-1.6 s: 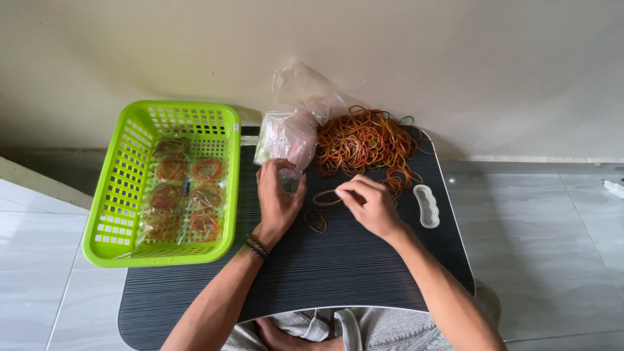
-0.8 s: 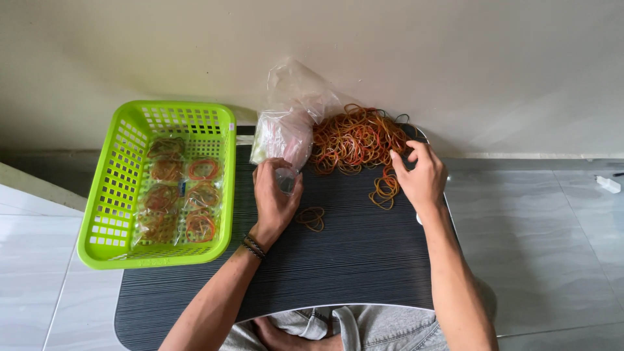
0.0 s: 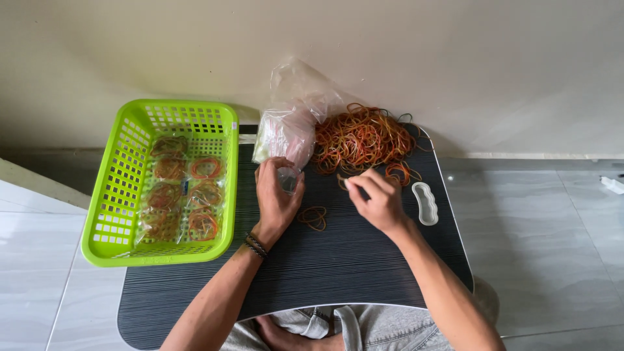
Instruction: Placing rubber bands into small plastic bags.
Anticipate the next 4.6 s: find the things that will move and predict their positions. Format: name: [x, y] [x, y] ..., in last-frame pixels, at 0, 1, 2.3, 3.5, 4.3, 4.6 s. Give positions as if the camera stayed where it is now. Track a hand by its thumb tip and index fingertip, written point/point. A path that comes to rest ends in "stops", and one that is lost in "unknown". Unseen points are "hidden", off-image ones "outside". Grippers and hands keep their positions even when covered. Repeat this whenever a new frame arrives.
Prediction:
dark rubber band: [344, 181] [313, 212] hidden hidden hidden hidden
right hand: [349, 180]/[353, 181] [378, 163]/[386, 159] [334, 203]/[343, 203] [356, 179]/[358, 176] [373, 207]/[379, 194] [390, 189]/[392, 182]

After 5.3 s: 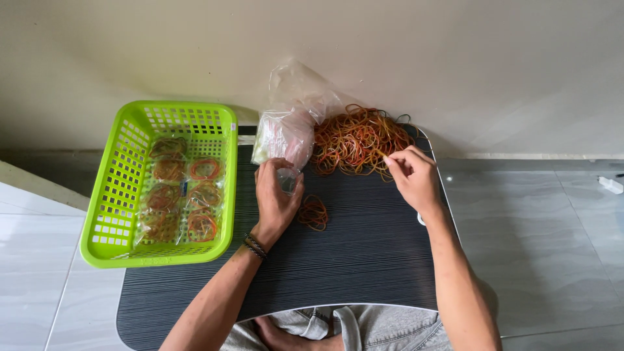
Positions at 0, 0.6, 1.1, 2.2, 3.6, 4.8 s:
thin brown rubber band: hidden [347, 188] [346, 189] [316, 202] hidden hidden
right hand: [387, 159]/[390, 159] [317, 222]/[320, 219] [347, 183]/[352, 179] [323, 206]/[325, 203] [391, 164]/[394, 161] [371, 163]/[378, 160]

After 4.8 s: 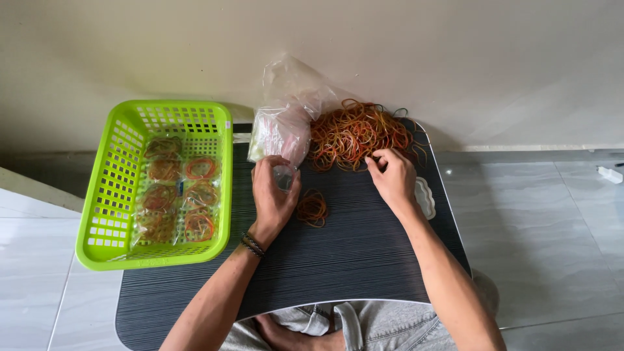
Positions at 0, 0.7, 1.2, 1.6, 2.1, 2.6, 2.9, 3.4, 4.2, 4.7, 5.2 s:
yellow-orange rubber band: hidden [348, 164] [295, 182] hidden hidden hidden hidden hidden hidden hidden hidden
orange rubber band: hidden hidden hidden hidden hidden hidden hidden [308, 199] [294, 175] hidden hidden
left hand: [297, 174]/[285, 163] [302, 176]/[289, 162] [299, 180]/[286, 159] [306, 192]/[301, 165] [303, 199]/[307, 171] [294, 175]/[279, 162] [292, 174]/[276, 158] [292, 172]/[276, 158] [304, 188]/[292, 167] [311, 205]/[313, 182] [289, 176]/[277, 163]
right hand: [367, 159]/[374, 155] [354, 158]/[355, 153] [302, 182]/[302, 179] [300, 203]/[296, 191] [290, 223]/[301, 201] [315, 176]/[314, 166] [314, 197]/[314, 183] [312, 195]/[307, 186] [302, 205]/[292, 183] [287, 227]/[316, 216] [316, 178]/[313, 170]

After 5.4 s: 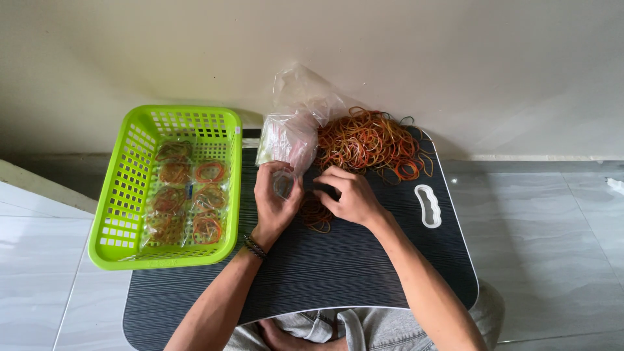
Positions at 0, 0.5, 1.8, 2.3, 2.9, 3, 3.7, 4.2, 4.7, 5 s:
yellow rubber band: hidden hidden hidden hidden hidden hidden [320, 168] [293, 189] hidden hidden
left hand: [299, 178]/[286, 166] [300, 178]/[289, 168] [319, 208]/[318, 181] [318, 201]/[315, 178] [298, 180]/[290, 168] [297, 179]/[290, 169] [298, 179]/[291, 168] [305, 186]/[295, 169] [321, 208]/[322, 187] [314, 198]/[310, 174]
right hand: [318, 191]/[315, 180] [317, 202]/[317, 197] [302, 224]/[317, 214] [312, 221]/[314, 208] [315, 194]/[314, 182] [314, 197]/[312, 185] [328, 175]/[328, 171] [308, 206]/[304, 190] [297, 225]/[322, 219] [302, 213]/[303, 200]

